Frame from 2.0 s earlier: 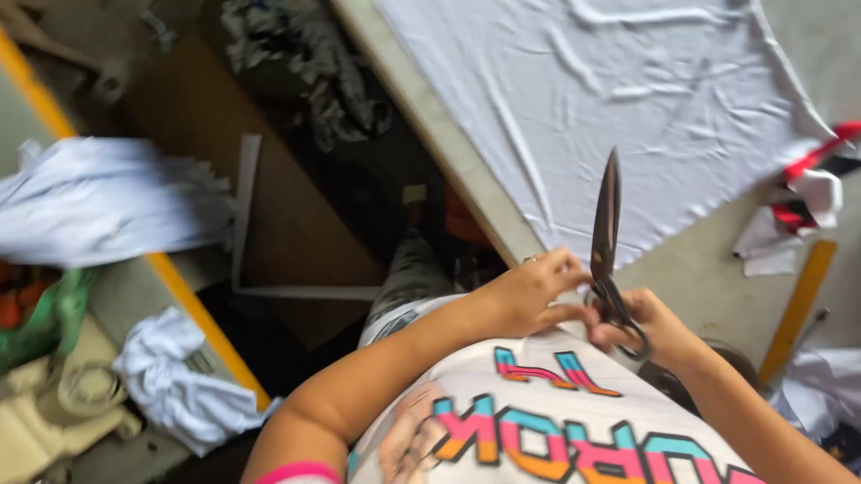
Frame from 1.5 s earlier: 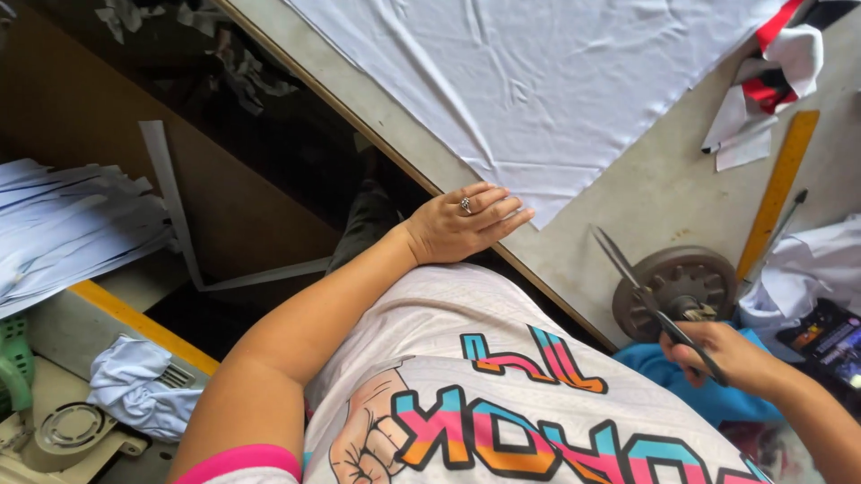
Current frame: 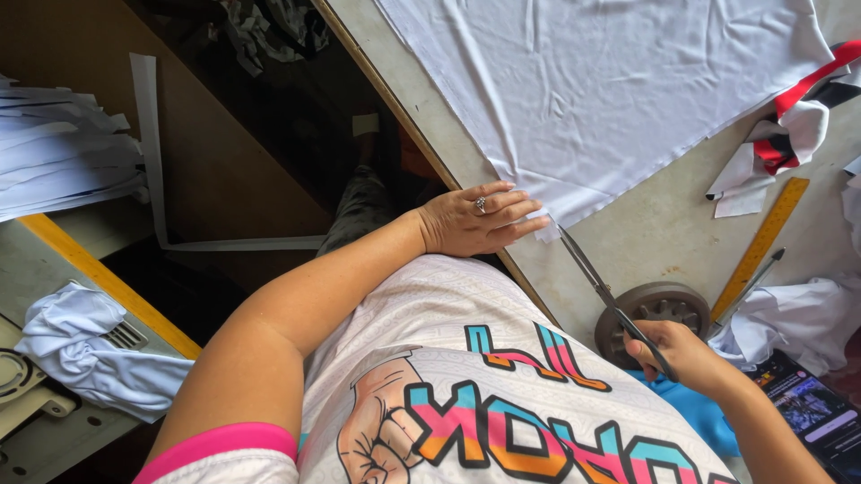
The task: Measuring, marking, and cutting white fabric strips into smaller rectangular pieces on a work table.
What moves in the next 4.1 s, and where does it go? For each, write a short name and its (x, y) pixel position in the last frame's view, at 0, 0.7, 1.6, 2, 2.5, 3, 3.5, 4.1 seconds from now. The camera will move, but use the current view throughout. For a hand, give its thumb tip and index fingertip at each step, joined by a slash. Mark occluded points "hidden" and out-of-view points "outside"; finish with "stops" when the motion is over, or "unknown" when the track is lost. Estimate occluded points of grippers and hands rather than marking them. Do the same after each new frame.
large black tailor's scissors: (604, 292) (583, 270) (572, 250) (568, 241) (586, 262) (552, 226) (546, 220) (528, 182)
narrow white fabric strip: hidden hidden hidden hidden hidden (523, 218) (519, 214) (513, 204)
left hand: (516, 229)/(549, 221) (513, 234)/(532, 231) (512, 232)/(529, 235) (510, 234)/(527, 235) (513, 229)/(534, 233) (490, 213)/(501, 188) (485, 215)/(503, 191) (479, 214)/(495, 194)
right hand: (621, 344)/(643, 359) (586, 314)/(608, 337) (576, 297)/(601, 319) (569, 285)/(599, 310) (602, 310)/(624, 327) (554, 266)/(576, 295) (552, 262)/(580, 296) (532, 220)/(562, 257)

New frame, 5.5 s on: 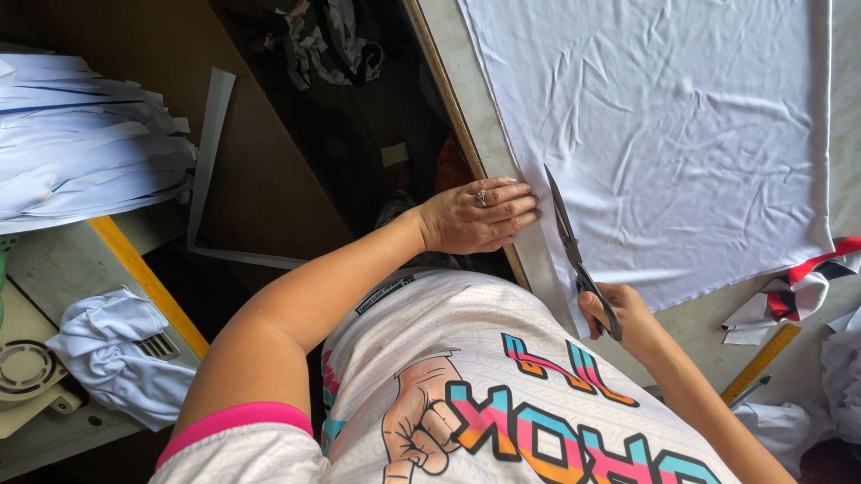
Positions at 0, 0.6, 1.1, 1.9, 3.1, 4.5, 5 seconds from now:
large black tailor's scissors: (573, 253) (578, 271) (621, 322) (592, 282) (592, 282) (565, 233) (555, 209)
white fabric sheet: (659, 128) (651, 121) (643, 142) (648, 133) (644, 125) (635, 86) (635, 86)
narrow white fabric strip: (558, 262) (549, 250) (552, 252) (547, 249) (540, 247) stops
left hand: (516, 239)/(536, 216) (513, 232)/(537, 212) (534, 211)/(548, 217) (522, 201)/(536, 202) (515, 206)/(537, 208) stops
right hand: (575, 290)/(589, 324) (586, 316)/(603, 342) (623, 360)/(633, 378) (598, 324)/(620, 351) (603, 328)/(623, 349) (566, 272)/(580, 304) (555, 248)/(572, 289)

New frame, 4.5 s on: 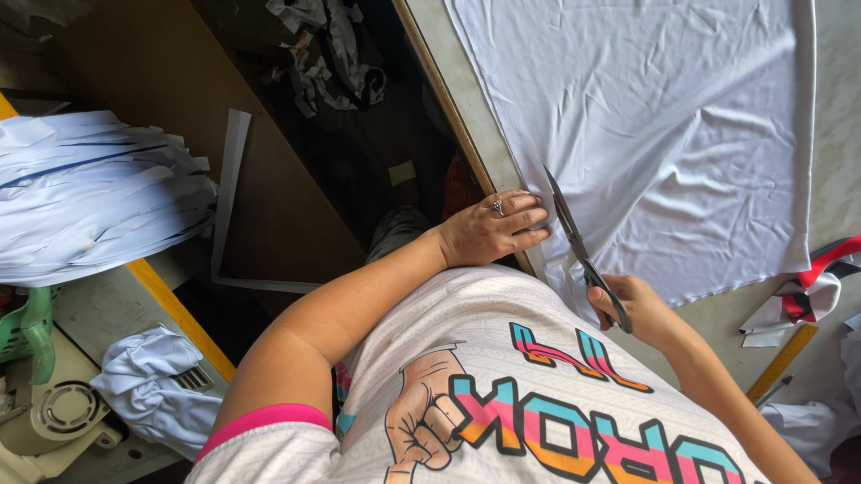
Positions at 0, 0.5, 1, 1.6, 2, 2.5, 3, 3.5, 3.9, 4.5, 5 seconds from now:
large black tailor's scissors: (580, 250) (569, 229) (561, 199) (549, 170) (546, 164) (536, 134) (523, 97) (526, 114) (521, 91) (505, 63) (509, 78)
narrow white fabric strip: (557, 262) (557, 265) (555, 246) (542, 213) (542, 207) (536, 183) (537, 180) (528, 167) (500, 127) (494, 111) (481, 84)
left hand: (535, 230)/(544, 233) (537, 233)/(542, 233) (537, 234)/(543, 235) (538, 229)/(544, 235) (538, 230)/(543, 235) (538, 230)/(543, 236) (534, 228)/(547, 237) (533, 214)/(544, 232) (463, 52)/(474, 38) (465, 58)/(472, 49) (453, 54)/(463, 54)
right hand: (584, 288)/(599, 317) (572, 266)/(591, 304) (562, 237)/(582, 273) (549, 210)/(573, 246) (549, 197)/(570, 242) (539, 172)/(561, 211) (527, 134)/(555, 181) (542, 152)/(562, 198) (535, 119)/(550, 177) (507, 101)/(532, 149) (510, 113)/(540, 155)

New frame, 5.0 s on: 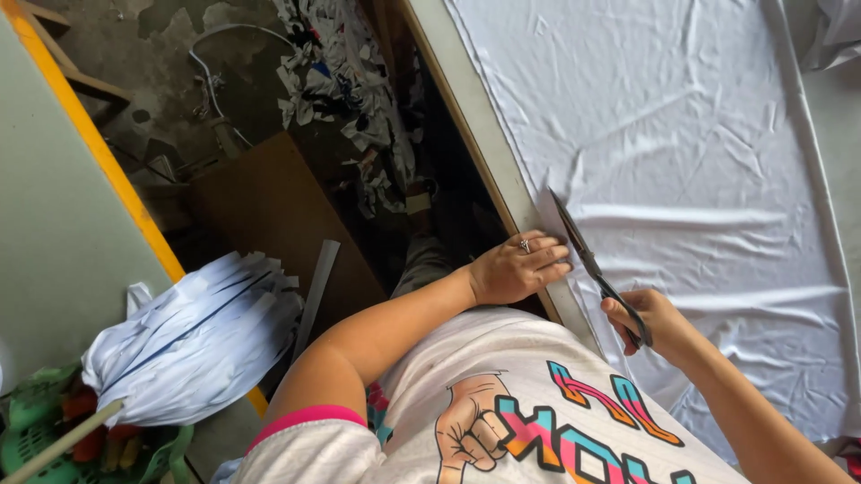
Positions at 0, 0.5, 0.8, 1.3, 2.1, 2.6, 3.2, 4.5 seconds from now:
large black tailor's scissors: (592, 269) (579, 242) (574, 223) (564, 196) (556, 181) (545, 158) (536, 130) (540, 143)
narrow white fabric strip: (583, 298) (582, 285) (580, 281) (575, 274) (572, 265) (572, 264) (572, 258) (548, 227)
left hand: (560, 274)/(566, 271) (560, 271)/(564, 270) (562, 271)/(571, 268) (559, 267)/(569, 267) (554, 260)/(559, 266) (558, 264)/(567, 266) (560, 257)/(573, 266) (523, 176)/(537, 170)
right hand: (596, 300)/(621, 333) (586, 274)/(605, 311) (577, 247)/(596, 294) (565, 216)/(585, 265) (565, 205)/(586, 249) (552, 177)/(576, 224) (540, 142)/(564, 195) (553, 151)/(567, 215)

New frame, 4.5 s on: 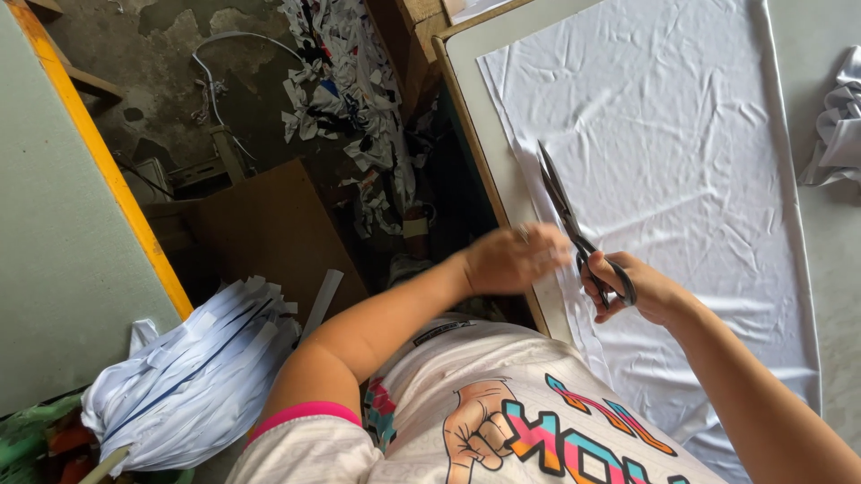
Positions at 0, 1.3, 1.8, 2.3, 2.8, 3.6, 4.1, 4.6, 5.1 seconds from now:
large black tailor's scissors: (573, 230) (553, 185) (547, 156) (542, 139) (542, 147) outside outside (524, 209) outside
white fabric sheet: (666, 269) (666, 269) (666, 269) (666, 269) (666, 269) (666, 269) (666, 269) (666, 269) (588, 194)
narrow white fabric strip: (576, 309) (557, 262) (555, 251) (552, 241) (534, 259) (285, 345) (124, 401) (213, 351) hidden
left hand: (557, 261)/(571, 257) (528, 209)/(535, 200) (530, 209)/(536, 196) (531, 209)/(539, 196) (518, 242)/(519, 230) outside outside (236, 416)/(207, 413) (467, 11)/(456, 1)
right hand: (589, 244)/(592, 297) (561, 201)/(573, 251) (555, 171)/(568, 228) (550, 151)/(566, 210) (554, 167)/(567, 219) (73, 458)/(58, 448) (97, 409)/(88, 403) (518, 272)/(523, 276) outside

